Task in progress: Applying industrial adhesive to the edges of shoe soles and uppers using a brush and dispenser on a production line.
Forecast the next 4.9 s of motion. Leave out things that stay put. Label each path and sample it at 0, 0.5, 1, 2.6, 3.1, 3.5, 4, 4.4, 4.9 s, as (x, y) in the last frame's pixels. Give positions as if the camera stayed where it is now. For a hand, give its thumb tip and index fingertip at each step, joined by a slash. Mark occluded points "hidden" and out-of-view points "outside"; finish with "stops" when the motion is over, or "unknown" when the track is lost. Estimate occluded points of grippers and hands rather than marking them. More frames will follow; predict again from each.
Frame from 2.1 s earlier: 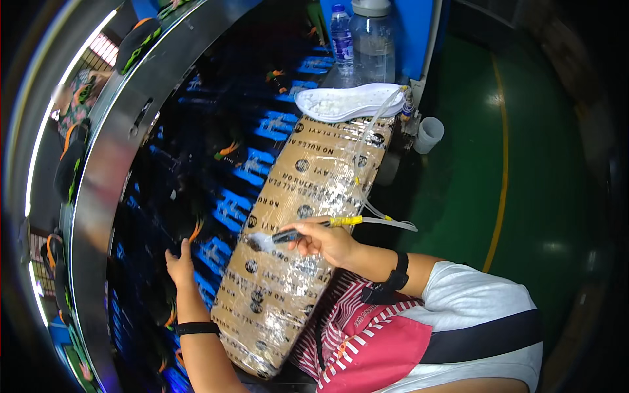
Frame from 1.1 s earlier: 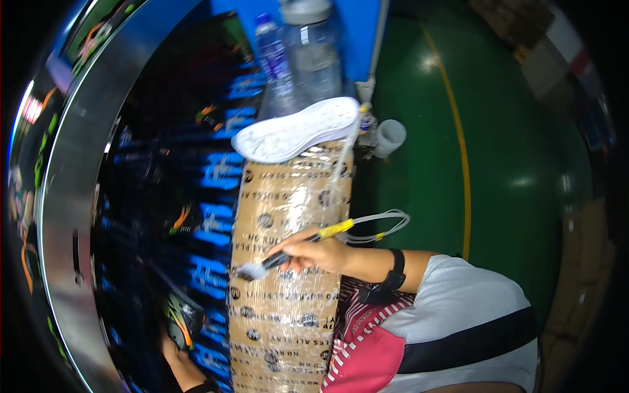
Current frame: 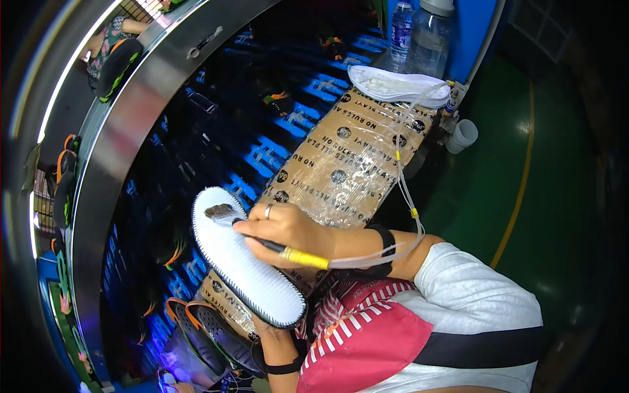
glue brush with yellow-taped handle and tube: (263, 241) (271, 260) (297, 277) (273, 245) (272, 276) (283, 287) (292, 290) (295, 285) (286, 312)
black shoe upper with white bottom: (246, 259) (257, 264) (229, 275) (237, 286) (250, 286) (245, 286) (236, 288) (233, 298) (233, 301)
left hand: (247, 287)/(259, 270) (251, 300)/(263, 283) (233, 312)/(239, 285) (240, 324)/(244, 301) (254, 319)/(263, 299) (249, 322)/(258, 300) (244, 322)/(248, 295) (243, 330)/(239, 308) (242, 337)/(243, 310)
right hand: (252, 240)/(245, 231) (263, 257)/(248, 248) (289, 292)/(275, 292) (271, 237)/(258, 247) (270, 266)/(258, 273) (282, 282)/(273, 282) (291, 285)/(280, 289) (298, 283)/(283, 279) (300, 315)/(282, 324)

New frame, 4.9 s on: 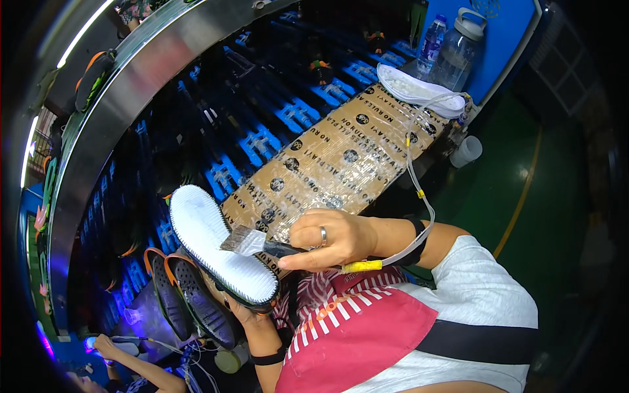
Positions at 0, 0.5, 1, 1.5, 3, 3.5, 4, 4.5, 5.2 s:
glue brush with yellow-taped handle and tube: (290, 252) (281, 204) (275, 238) (283, 263) (271, 194) (282, 210) (396, 148) (418, 149) (360, 157)
black shoe upper with white bottom: (222, 248) (234, 244) (231, 241) (228, 239) (237, 242) (234, 229) (235, 132) (262, 96) (256, 86)
left hand: (221, 291)/(228, 262) (234, 280)/(243, 263) (231, 278)/(242, 259) (227, 279)/(238, 259) (228, 285)/(238, 261) (223, 274)/(238, 252) (217, 133)/(210, 127) (259, 100)/(242, 88) (302, 142)/(270, 121)
right hand: (302, 261)/(286, 262) (289, 190)/(271, 197) (278, 235)/(264, 228) (278, 263)/(267, 253) (272, 184)/(257, 194) (285, 197)/(271, 204) (411, 138)/(393, 140) (431, 141)/(414, 144) (377, 140)/(359, 149)

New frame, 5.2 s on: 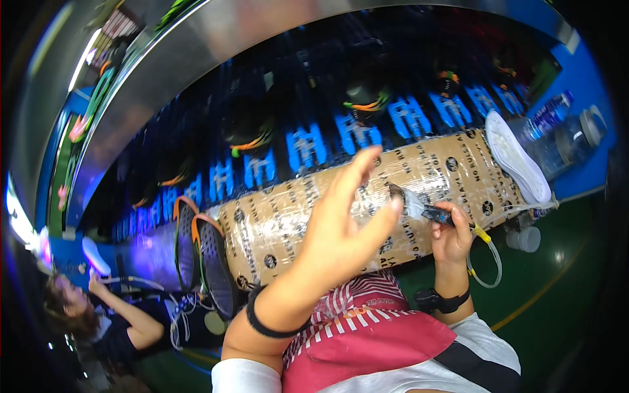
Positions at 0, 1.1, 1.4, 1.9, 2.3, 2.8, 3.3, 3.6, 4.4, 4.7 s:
glue brush with yellow-taped handle and tube: (435, 213) (381, 220) (389, 238) (397, 239) (393, 226) (415, 223) (394, 215) (383, 207) (368, 208) (375, 202)
black sole with orange and green rim: (215, 265) (207, 256) (191, 256) (162, 277) (53, 227) (82, 78) (89, 67) (83, 70) stops
black sole with orange and green rim: hidden (63, 122) (63, 122) (63, 122) (63, 122) (63, 122) (63, 122) (63, 96) hidden (29, 221)
left hand: (393, 209)/(370, 156) (223, 295)/(214, 292) (201, 286)/(180, 286) (161, 311)/(146, 300) (64, 292)/(58, 265) (77, 102)/(75, 118) (75, 94)/(60, 119) (73, 120)/(58, 114) (43, 153)/(38, 156) (78, 316)/(68, 305)
right hand: (459, 209)/(438, 205) (403, 212)/(381, 207) (412, 231)/(388, 223) (419, 233)/(396, 226) (415, 219)/(393, 213) (435, 216)/(415, 210) (416, 208)/(395, 204) (402, 197)/(382, 194) (386, 198)/(366, 194) (399, 194)/(371, 187)

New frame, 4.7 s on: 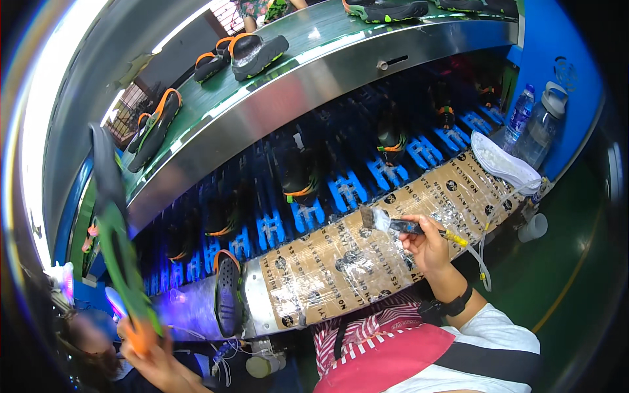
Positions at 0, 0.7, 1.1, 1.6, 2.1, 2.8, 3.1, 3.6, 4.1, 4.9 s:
glue brush with yellow-taped handle and tube: (408, 227) (393, 251) (391, 265) (346, 313) (322, 341) (320, 356) (312, 356) (315, 361) (313, 355) (327, 364)
black sole with orange and green rim: (118, 241) (301, 307) (311, 308) (303, 304) (296, 306) (284, 303) (276, 301) (262, 309) (243, 316) (230, 302)
left hand: (145, 339)/(131, 330) (277, 348)/(288, 338) (296, 325)/(325, 312) (292, 318)/(323, 299) (298, 335)/(323, 310) (291, 330)/(311, 309) (281, 331)/(304, 310) (261, 328)/(287, 305) (245, 333)/(267, 307) (236, 339)/(275, 308)
right hand: (422, 217)/(403, 218) (402, 251)/(389, 239) (401, 267)/(388, 254) (335, 319)/(327, 309) (309, 341)/(300, 335) (309, 352)/(297, 348) (308, 353)/(301, 346) (309, 364)/(299, 359) (308, 361)/(295, 355) (322, 373)/(307, 368)

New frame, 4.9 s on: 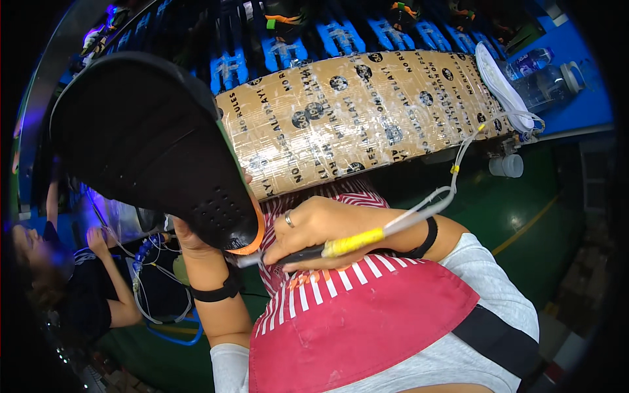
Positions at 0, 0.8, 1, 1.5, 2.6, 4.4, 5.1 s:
glue brush with yellow-taped handle and tube: (300, 254) (317, 251) (304, 249) (318, 245) (326, 141) (250, 161) (251, 197)
black sole with orange and green rim: (157, 152) (287, 147) (297, 157) (289, 166) (239, 188) (241, 177) (221, 163)
left hand: (164, 218)/(221, 166) (238, 175)/(261, 163) (252, 171)/(273, 164) (251, 169)/(269, 168) (202, 211)/(243, 177) (218, 233)/(264, 197) (193, 203)/(236, 155)
right hand: (291, 269)/(270, 262) (306, 247)/(281, 251) (302, 246)/(278, 247) (311, 242)/(287, 245) (305, 150)/(295, 133) (225, 172)/(222, 154) (230, 203)/(219, 183)

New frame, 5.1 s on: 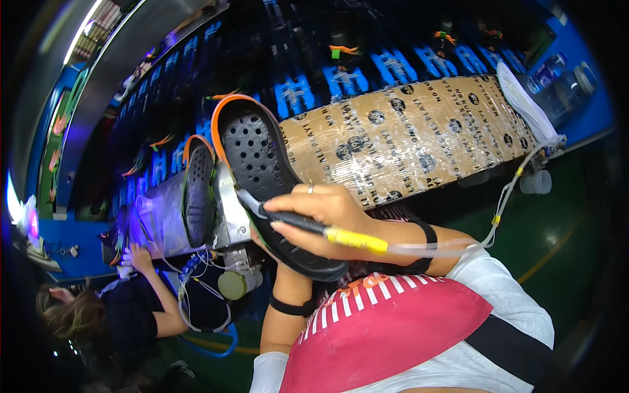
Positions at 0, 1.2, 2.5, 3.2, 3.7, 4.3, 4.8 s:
glue brush with yellow-taped handle and tube: (300, 222) (323, 226) (321, 259) (328, 271) (340, 279) (349, 269) (345, 257)
black sole with orange and green rim: (270, 192) (239, 187) (198, 201) (278, 181) (298, 217) (297, 223) (292, 228)
left hand: (243, 225)/(284, 185) (230, 223)/(249, 186) (191, 266)/(220, 199) (222, 216)/(258, 192) (262, 210)/(279, 204) (263, 202)/(286, 200) (258, 203)/(279, 203)
right hand: (281, 227)/(273, 210) (326, 235)/(315, 220) (312, 276)/(293, 268) (324, 276)/(308, 277) (336, 281)/(319, 288) (347, 269)/(327, 277) (350, 257)/(325, 259)

